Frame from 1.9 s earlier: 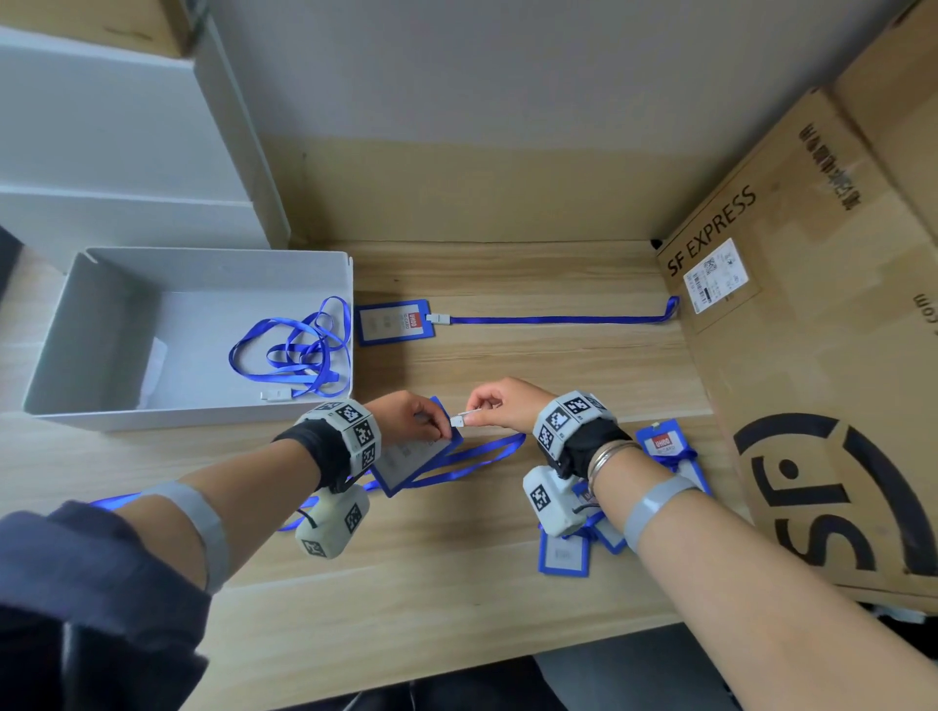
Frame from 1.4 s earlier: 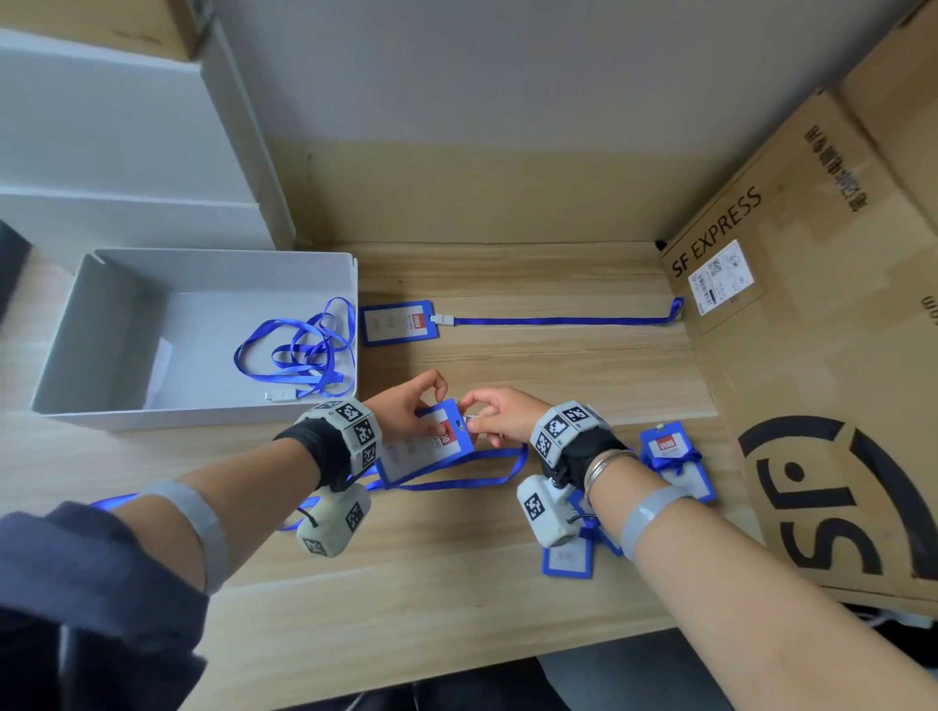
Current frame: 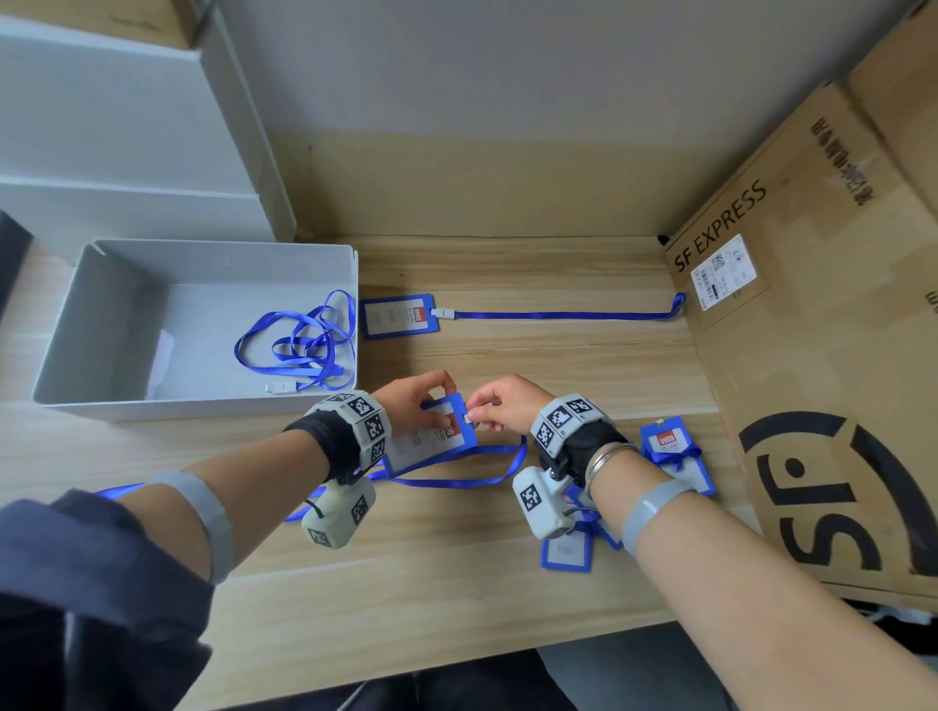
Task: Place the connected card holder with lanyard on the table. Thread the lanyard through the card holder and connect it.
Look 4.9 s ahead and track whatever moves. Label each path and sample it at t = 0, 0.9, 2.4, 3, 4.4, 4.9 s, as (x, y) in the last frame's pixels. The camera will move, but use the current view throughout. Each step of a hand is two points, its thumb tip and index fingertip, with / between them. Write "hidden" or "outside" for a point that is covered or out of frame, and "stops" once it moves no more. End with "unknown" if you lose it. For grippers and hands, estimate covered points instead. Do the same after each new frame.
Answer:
blue card holder: (429, 437) (439, 366) (411, 315) (403, 312) stops
blue lanyard with white clip: (495, 469) (522, 422) (565, 313) (572, 311) (562, 317) (562, 317)
blue card holder: hidden hidden (611, 474) (611, 474) (547, 402) (488, 394)
blue lanyard with white clip: hidden hidden (624, 484) (624, 484) (549, 395) (492, 387)
left hand: (451, 420)/(450, 399) (451, 394)/(445, 341) (421, 342)/(421, 292) (450, 338)/(449, 302) (485, 398)/(485, 387) (479, 397)/(481, 383)
right hand: (469, 413)/(464, 413) (524, 375)/(538, 381) (680, 326)/(664, 309) (652, 323)/(635, 329) (562, 359)/(557, 359) (510, 360)/(510, 341)

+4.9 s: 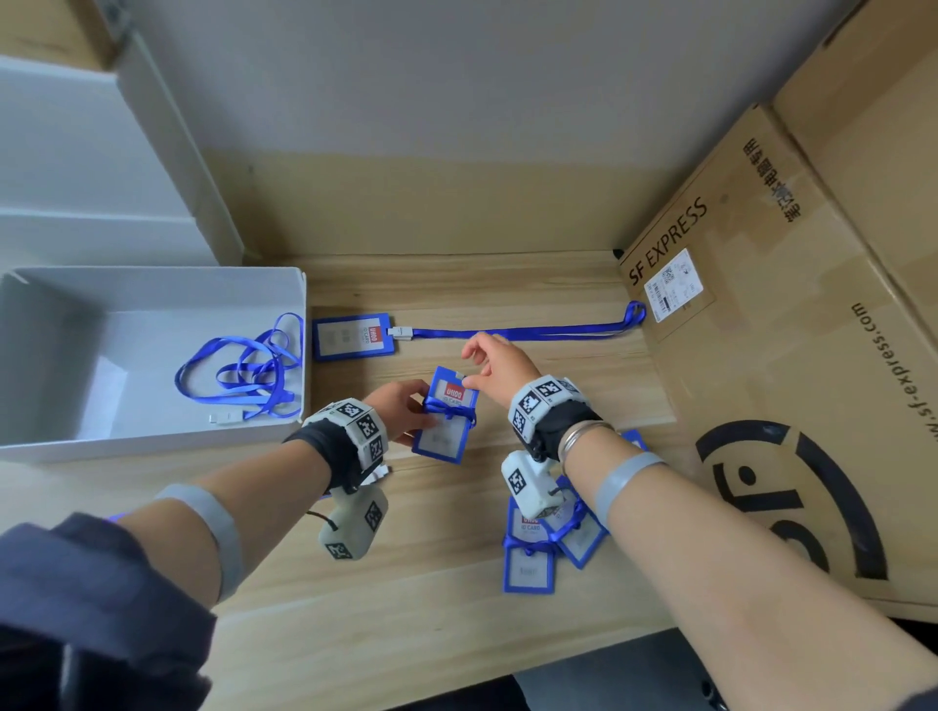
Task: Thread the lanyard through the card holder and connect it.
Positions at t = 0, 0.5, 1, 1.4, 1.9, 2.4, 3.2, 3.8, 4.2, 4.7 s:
blue card holder: (446, 415) (416, 412) (411, 418) (419, 448) (403, 448) (412, 441) (399, 458) (391, 457) (379, 470) (372, 459)
blue lanyard with white clip: (448, 408) (418, 404) (416, 410) (436, 425) (464, 444) (449, 465) (432, 406) (430, 405) (430, 420) (427, 426)
left hand: (435, 420)/(437, 405) (402, 418)/(403, 405) (396, 422)/(396, 411) (400, 451)/(415, 407) (384, 450)/(399, 395) (394, 444)/(403, 389) (381, 456)/(381, 437) (371, 446)/(380, 433) (403, 450)/(387, 452) (416, 444)/(410, 445)
right hand: (465, 380)/(466, 361) (450, 398)/(442, 392) (450, 412)/(448, 408) (471, 391)/(454, 396) (488, 386)/(469, 392) (423, 428)/(435, 417) (452, 423)/(459, 417) (448, 440)/(431, 430) (435, 437)/(436, 451) (423, 436)/(426, 447)

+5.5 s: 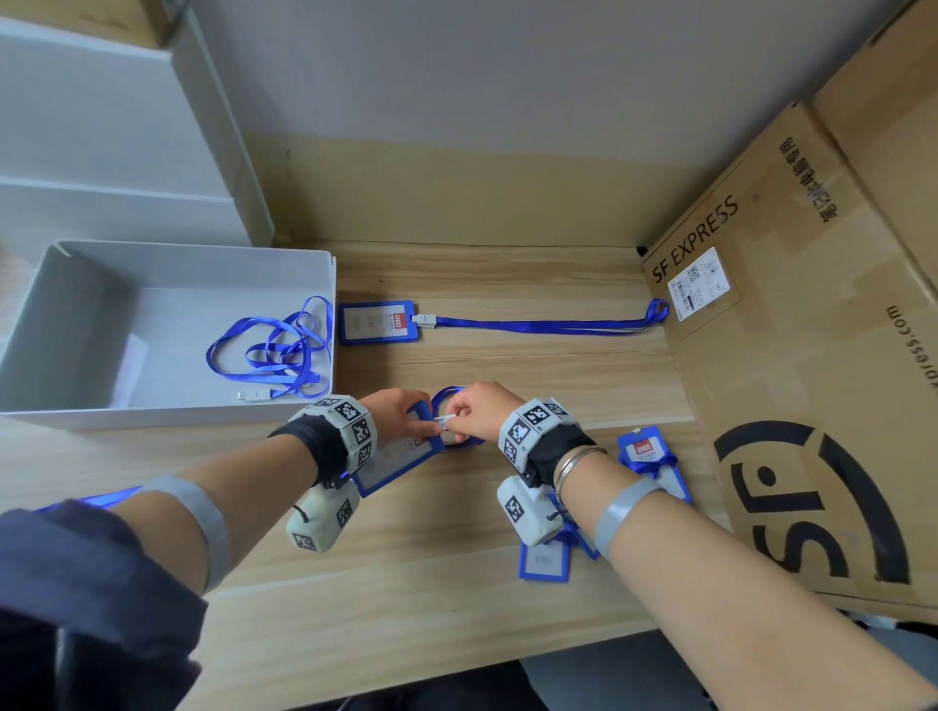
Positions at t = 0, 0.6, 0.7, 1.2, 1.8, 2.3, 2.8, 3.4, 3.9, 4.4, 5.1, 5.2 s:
blue card holder: (396, 453) (399, 458) (395, 461) (363, 473) (321, 468) (260, 474) (272, 475) (302, 480) (327, 475) (361, 451) (394, 438) (394, 436)
blue lanyard with white clip: (448, 408) (459, 399) (463, 399) (457, 405) (387, 362) (282, 308) (260, 348) stops
blue lanyard with white clip: hidden hidden hidden hidden hidden hidden hidden (109, 500) (369, 419) (409, 472) (434, 467) (433, 467)
left hand: (444, 427)/(424, 424) (438, 430)/(432, 419) (435, 434)/(425, 421) (393, 446)/(391, 440) (349, 446)/(343, 447) (289, 449)/(288, 442) (300, 453)/(303, 445) (332, 462)/(336, 456) (359, 456)/(360, 446) (392, 434)/(385, 407) (428, 407)/(417, 422) (427, 408)/(418, 422)
right hand: (450, 420)/(446, 429) (441, 425)/(449, 437) (441, 433)/(450, 445) (447, 454)/(457, 453) (397, 351)/(408, 355) (277, 319)/(269, 310) (357, 368)/(354, 362) (382, 459)/(374, 446) (383, 372)/(379, 383) (430, 396)/(440, 411) (424, 401)/(422, 407) (423, 398)/(420, 406)

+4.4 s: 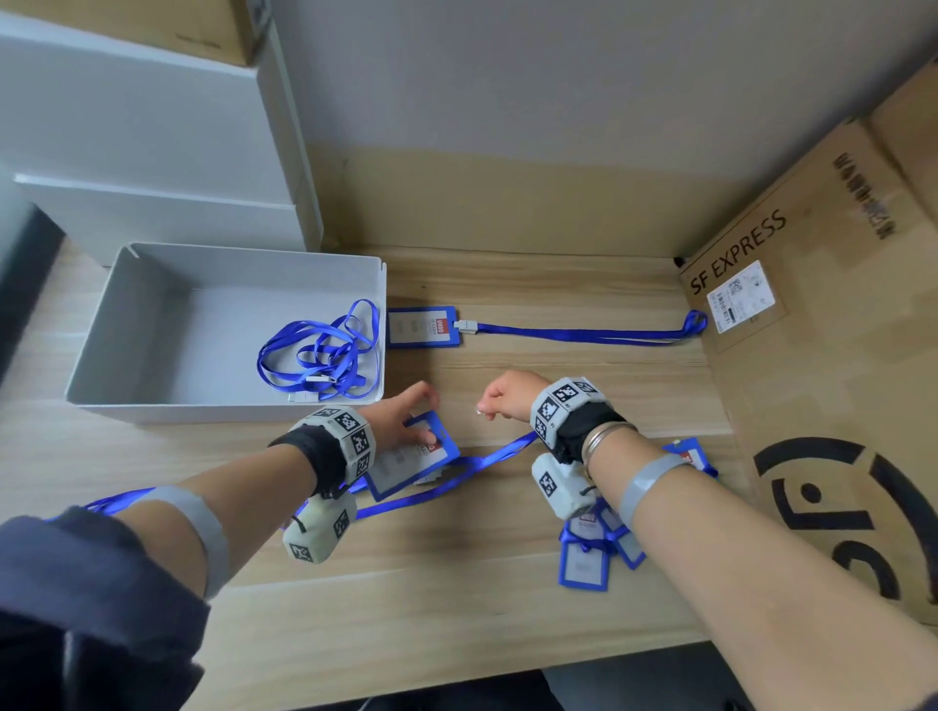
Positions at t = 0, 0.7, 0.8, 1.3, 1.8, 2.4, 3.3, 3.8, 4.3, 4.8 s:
blue card holder: (409, 456) (442, 443) (442, 442) (451, 439) (446, 441) (453, 439) (458, 442) (459, 436) (464, 433) (485, 393)
blue lanyard with white clip: (454, 478) (482, 473) (480, 473) (488, 476) (493, 478) (493, 480) (502, 479) (502, 478) (509, 475) (505, 457)
left hand: (439, 441)/(431, 413) (474, 415)/(463, 429) (474, 416)/(464, 429) (480, 412)/(471, 427) (454, 415)/(460, 396) (465, 416)/(470, 402) (469, 417)/(474, 404) (468, 414)/(475, 403) (473, 412)/(481, 401) (499, 425)/(497, 360)
right hand: (476, 404)/(484, 419) (470, 408)/(468, 415) (470, 406)/(466, 413) (480, 402)/(479, 408) (496, 410)/(494, 411) (494, 413)/(475, 410) (498, 418)/(489, 418) (494, 412)/(488, 412) (503, 416)/(495, 410) (522, 378)/(508, 377)

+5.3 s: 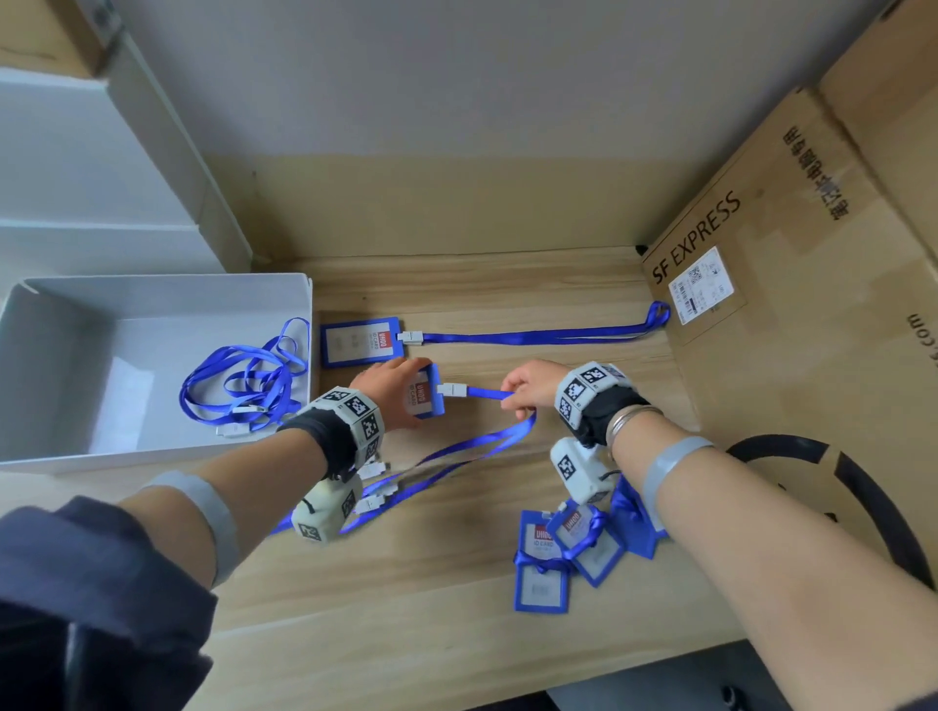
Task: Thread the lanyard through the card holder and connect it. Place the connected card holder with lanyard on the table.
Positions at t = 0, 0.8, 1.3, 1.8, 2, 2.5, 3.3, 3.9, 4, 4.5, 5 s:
blue card holder: (409, 393) (371, 340) (368, 340) (368, 340) (363, 339) stops
blue lanyard with white clip: (476, 444) (531, 331) stops
blue card holder: (656, 483) (656, 483) (656, 483) (656, 483) (656, 483) (656, 483) (555, 439) (424, 443) (413, 440) (403, 443) (407, 464)
blue lanyard with white clip: (655, 484) (655, 484) (655, 484) (655, 484) (655, 484) (655, 484) (554, 432) (428, 437) (417, 432) (407, 435) (420, 448)
left hand: (430, 422)/(428, 362) (386, 363)/(387, 309) (381, 363)/(385, 311) (397, 365)/(408, 300) (408, 369)/(421, 318) (428, 409)/(441, 397) (454, 436)/(454, 420) (418, 444)/(415, 426) (409, 441)/(405, 423) (401, 443)/(400, 422) (397, 463)/(401, 421)
right hand: (502, 405)/(503, 404) (640, 327)/(638, 328) (666, 317)/(658, 314) (667, 333)/(648, 309) (647, 337)/(639, 328) (640, 443)/(628, 433) (560, 392)/(544, 392) (451, 399)/(442, 381) (443, 407)/(437, 386) (449, 424)/(438, 421) (468, 409)/(451, 416)

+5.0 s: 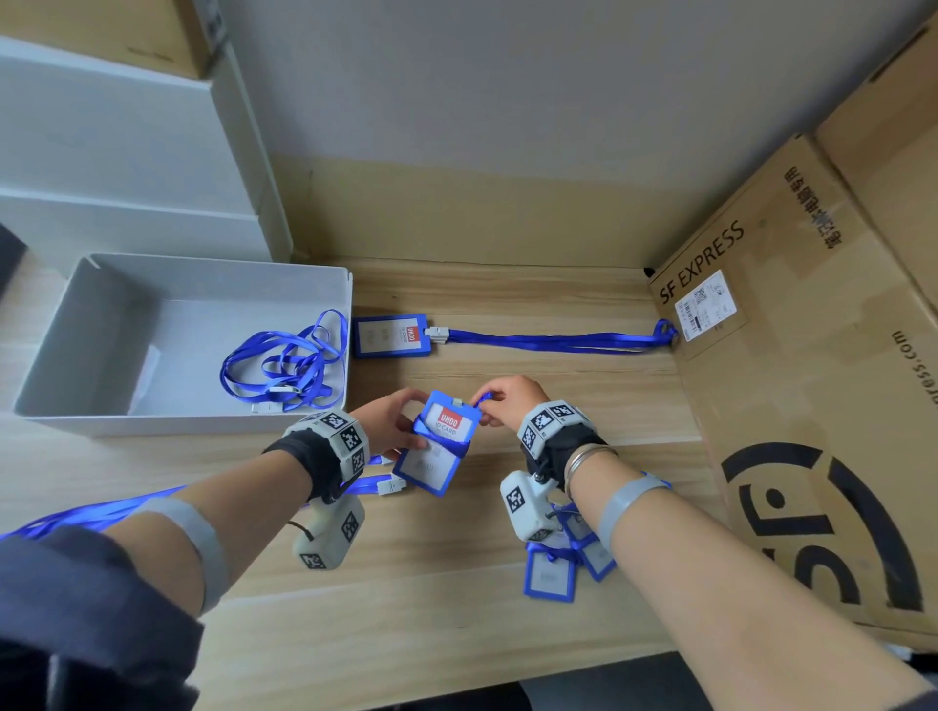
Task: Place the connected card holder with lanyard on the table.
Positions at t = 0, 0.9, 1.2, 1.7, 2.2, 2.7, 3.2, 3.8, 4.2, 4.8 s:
blue card holder: (437, 443) (432, 445) (438, 447) (430, 461) (423, 458) (416, 460) (405, 457) stops
blue lanyard with white clip: (447, 431) (477, 467) (468, 462) (474, 440) (474, 454) (474, 443) (467, 446) stops
left hand: (423, 446)/(427, 408) (421, 443)/(417, 409) (431, 446)/(424, 410) (420, 460)/(420, 441) (413, 449)/(422, 433) (432, 447)/(430, 436) (450, 446)/(444, 442) (450, 439)/(435, 426) (451, 436)/(440, 430) (448, 441)/(442, 433)
right hand: (490, 402)/(473, 407) (476, 424)/(481, 413) (450, 438)/(449, 430) (472, 423)/(469, 426) (474, 445)/(448, 431) (469, 443)/(464, 443) (458, 437)/(455, 437) stops

